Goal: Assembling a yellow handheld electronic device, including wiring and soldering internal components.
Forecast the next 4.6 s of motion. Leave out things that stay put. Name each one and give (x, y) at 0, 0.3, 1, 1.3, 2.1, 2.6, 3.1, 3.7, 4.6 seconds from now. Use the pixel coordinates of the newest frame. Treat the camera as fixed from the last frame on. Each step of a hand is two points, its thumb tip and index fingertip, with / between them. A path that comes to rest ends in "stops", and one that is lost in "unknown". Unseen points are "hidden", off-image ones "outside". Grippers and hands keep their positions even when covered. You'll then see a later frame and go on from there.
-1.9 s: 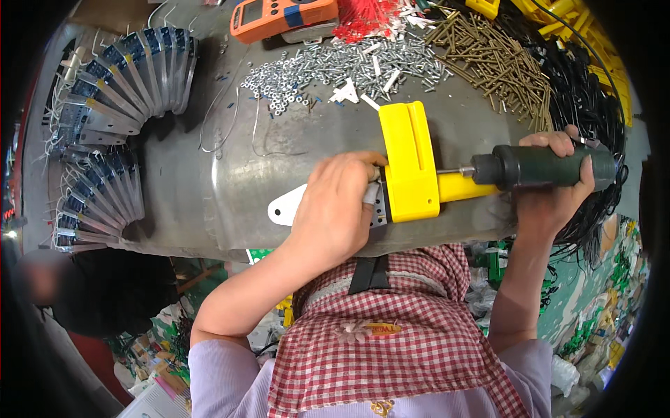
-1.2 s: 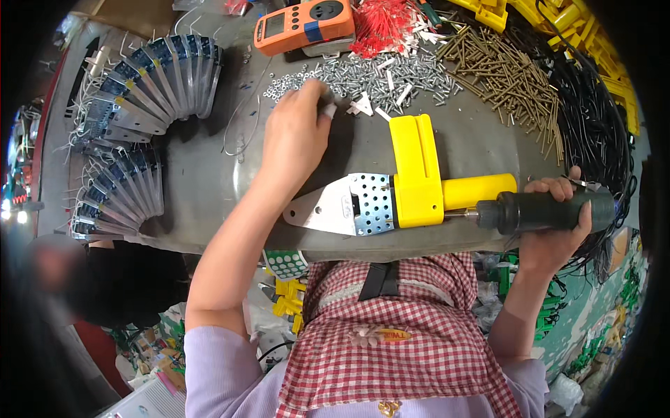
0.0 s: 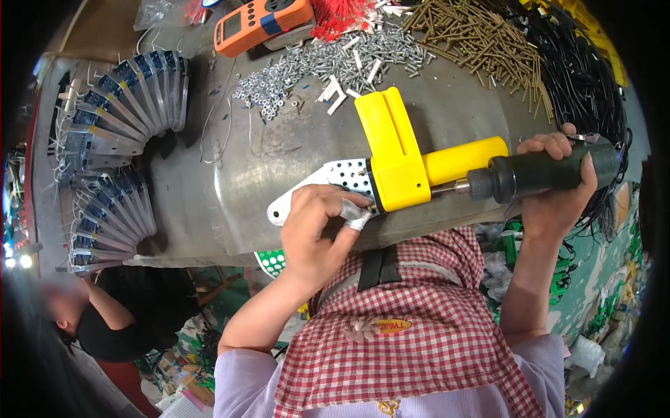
yellow device housing with metal plate: (394, 182) (393, 183) (397, 178) (393, 176) (369, 182) (325, 184) (362, 183) (373, 201) (373, 201)
dark green electric screwdriver: (539, 172) (539, 171) (538, 169) (538, 168) (519, 168) (602, 80) stops
black power cord: hidden hidden hidden hidden hidden hidden hidden (629, 180) (531, 127)
left hand: (358, 218)/(346, 215) (357, 217)/(345, 214) (360, 216)/(348, 202) (353, 209)/(348, 202) (342, 225)/(341, 212) (271, 201)/(266, 181) (327, 210)/(311, 158) (527, 276)/(555, 218) (352, 105)/(370, 82)
right hand: (587, 161)/(568, 125) (584, 158)/(566, 125) (580, 154)/(562, 123) (586, 160)/(569, 127) (568, 149)/(546, 128) (608, 137)/(613, 140) (613, 187)/(620, 186) unknown

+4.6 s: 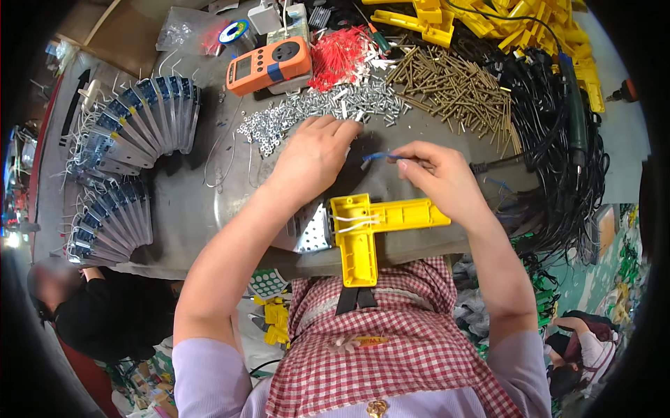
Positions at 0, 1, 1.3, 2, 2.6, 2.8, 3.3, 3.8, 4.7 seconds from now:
black power cord: (492, 165) (468, 169) (473, 169) (487, 174) (492, 176) (488, 179) (488, 182) (488, 180) (494, 173)
white insulating sleeve: hidden (332, 186) (340, 190) (370, 183) (392, 179) (388, 187) (389, 193) (383, 202) (380, 176)
white insulating sleeve: hidden hidden hidden hidden hidden hidden hidden (345, 174) (387, 168)
left hand: (338, 149)/(354, 130) (347, 192)/(324, 151) (353, 201)/(330, 152) (372, 196)/(368, 155) (322, 166)/(322, 150) (320, 168)/(314, 152) (322, 165)/(316, 152) (340, 177)/(340, 169) (351, 190)/(355, 160)
right hand: (402, 162)/(394, 158) (373, 194)/(380, 188) (378, 199)/(382, 192) (394, 195)/(379, 156) (398, 164)/(387, 160) (391, 171)/(389, 165) (393, 179)/(394, 167) (387, 184)/(393, 177) (405, 181)/(391, 158)

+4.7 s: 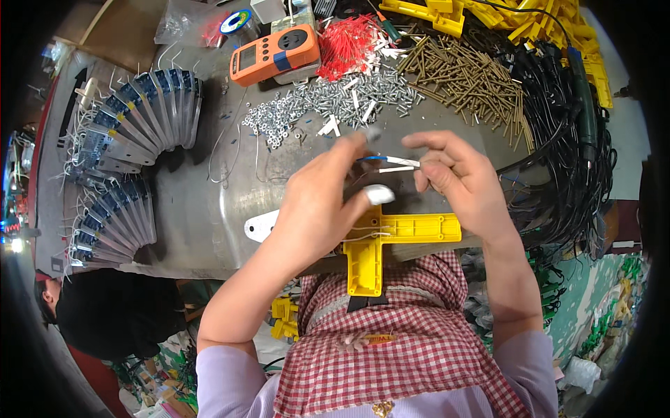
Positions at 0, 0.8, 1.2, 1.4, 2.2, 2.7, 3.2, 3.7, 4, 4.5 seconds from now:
black power cord: (513, 167) (506, 172) (504, 161) (554, 161) (566, 203) (513, 159) (514, 150) (508, 153) (514, 161) (472, 153)
white insulating sleeve: (396, 169) hidden hidden hidden hidden hidden hidden hidden hidden (392, 200)
small red-wired indicator lamp: hidden hidden hidden hidden hidden (358, 118) (375, 107) (368, 132) (364, 135) (346, 158)
left hand: (366, 184)/(370, 152) (334, 176)/(320, 122) (372, 260)/(365, 257) (296, 169)/(307, 156) (352, 91)/(346, 83) (346, 130)/(345, 127) (351, 119)/(352, 120) (342, 134)/(355, 116) (337, 150)/(337, 137) (328, 175)/(324, 160)
right hand: (421, 175)/(407, 150) (396, 180)/(397, 177) (431, 213)/(430, 206) (478, 165)/(473, 156) (522, 344)/(540, 332) (487, 155)/(483, 146) (397, 110)/(405, 83) (384, 129)/(382, 129) (407, 157)/(401, 157) (397, 205)/(393, 196)

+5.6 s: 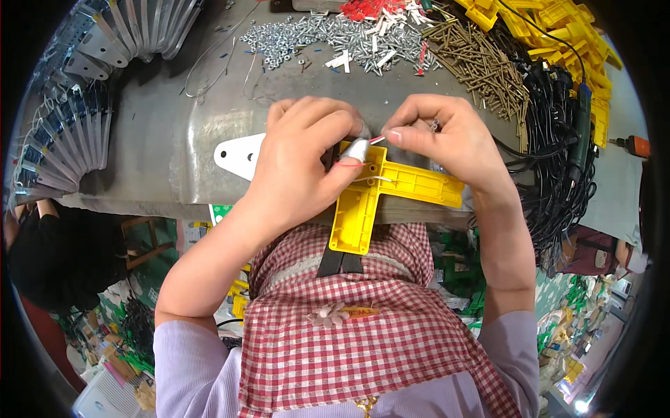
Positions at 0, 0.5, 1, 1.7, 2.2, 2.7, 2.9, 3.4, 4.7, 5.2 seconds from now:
black power cord: (505, 148) (502, 135) (498, 136) (491, 139) (489, 138) (491, 138) (500, 139) (482, 120) stops
white insulating sleeve: hidden hidden hidden hidden (391, 121) hidden hidden hidden (391, 102) (391, 102)
small red-wired indicator lamp: (358, 155) (328, 113) (311, 125) (315, 128) (337, 144) (313, 127) (314, 129) (306, 113) (339, 101) (339, 101)
left hand: (348, 147)/(347, 134) (371, 139)/(372, 129) (340, 129)/(340, 118) (337, 125)/(339, 108) (329, 133)/(355, 91) (353, 139)/(339, 75) (348, 128)/(340, 71) (337, 128)/(321, 64) (357, 167)/(378, 118) (360, 162)/(362, 148)
right hand: (387, 137)/(390, 133) (406, 138)/(397, 127) (391, 112)/(393, 102) (374, 118)/(377, 107) (375, 128)/(377, 118) (378, 127)/(380, 123) (369, 117)/(367, 128) (368, 119)/(370, 108) (398, 164)/(407, 155) (379, 90)/(372, 72)

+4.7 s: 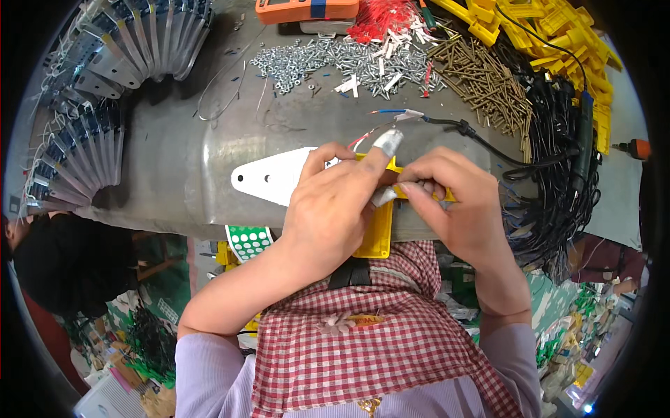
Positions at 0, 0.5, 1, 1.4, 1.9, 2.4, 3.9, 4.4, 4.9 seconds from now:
black power cord: (487, 145) (487, 145) (487, 151) (486, 150) (509, 162) (492, 155) (483, 147) stops
black and yellow soldering iron: hidden hidden hidden hidden hidden hidden (475, 13) (459, 53) (457, 49)
thin solder wire: (203, 119) (203, 119) (203, 119) (203, 119) (203, 119) (203, 119) hidden (375, 162) (381, 157)
left hand: (368, 191)/(387, 147) (370, 186)/(373, 173) (369, 174)/(365, 161) (364, 179)/(376, 145) (363, 174)/(386, 126) (372, 177)/(376, 119) (335, 154)/(340, 134) (349, 169)/(349, 151) (353, 164)/(355, 148)
right hand: (406, 188)/(414, 179) (388, 118)/(381, 101) (397, 169)/(394, 157) (395, 170)/(392, 163) (410, 166)/(407, 152) (392, 158)/(391, 169) outside outside/(477, 4) outside

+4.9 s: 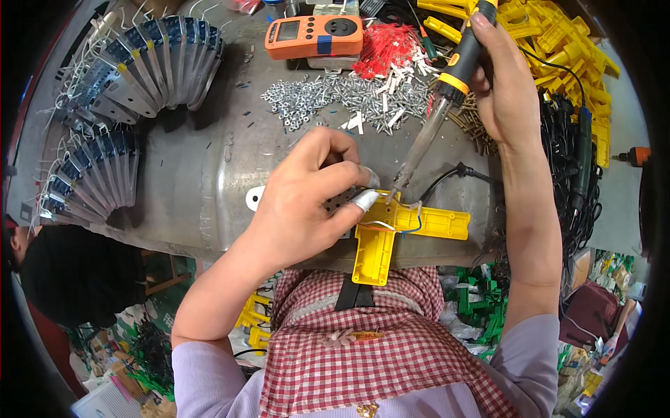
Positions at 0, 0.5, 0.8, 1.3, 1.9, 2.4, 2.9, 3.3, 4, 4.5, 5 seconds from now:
black power cord: (479, 175) (479, 175) (479, 175) (479, 175) (479, 175) (479, 175) (479, 175) (489, 184) (509, 205) (511, 204) (502, 205)
white insulating sleeve: (420, 208) (420, 208) (420, 208) (420, 208) (420, 208) (420, 208) (420, 208) (420, 208) (420, 208) (403, 196) (394, 199)
black and yellow soldering iron: (453, 84) (448, 85) (462, 108) (450, 114) (447, 114) (480, 52) outside hidden hidden hidden hidden
thin solder wire: (381, 194) (278, 156) (276, 162) (282, 166) (285, 167) (271, 130) stops
left hand: (357, 200)/(358, 186) (348, 205)/(348, 188) (359, 230)/(353, 219) (364, 228)/(359, 218) (369, 233)/(366, 221) (327, 223)/(335, 175) (320, 244)/(327, 178) (411, 217)/(426, 182) (352, 197)/(354, 184) (368, 214)/(366, 197) (363, 220)/(360, 210)
right hand: (482, 23)/(467, 27) (476, 26)/(466, 33) (487, 34)/(479, 51) (478, 50)/(469, 61) (475, 54)/(468, 68) (521, 39)/(511, 42) (405, 6)/(413, 4) (437, 206)/(433, 196) (397, 191)/(397, 180) (412, 201)/(410, 187) (402, 198)/(400, 191)

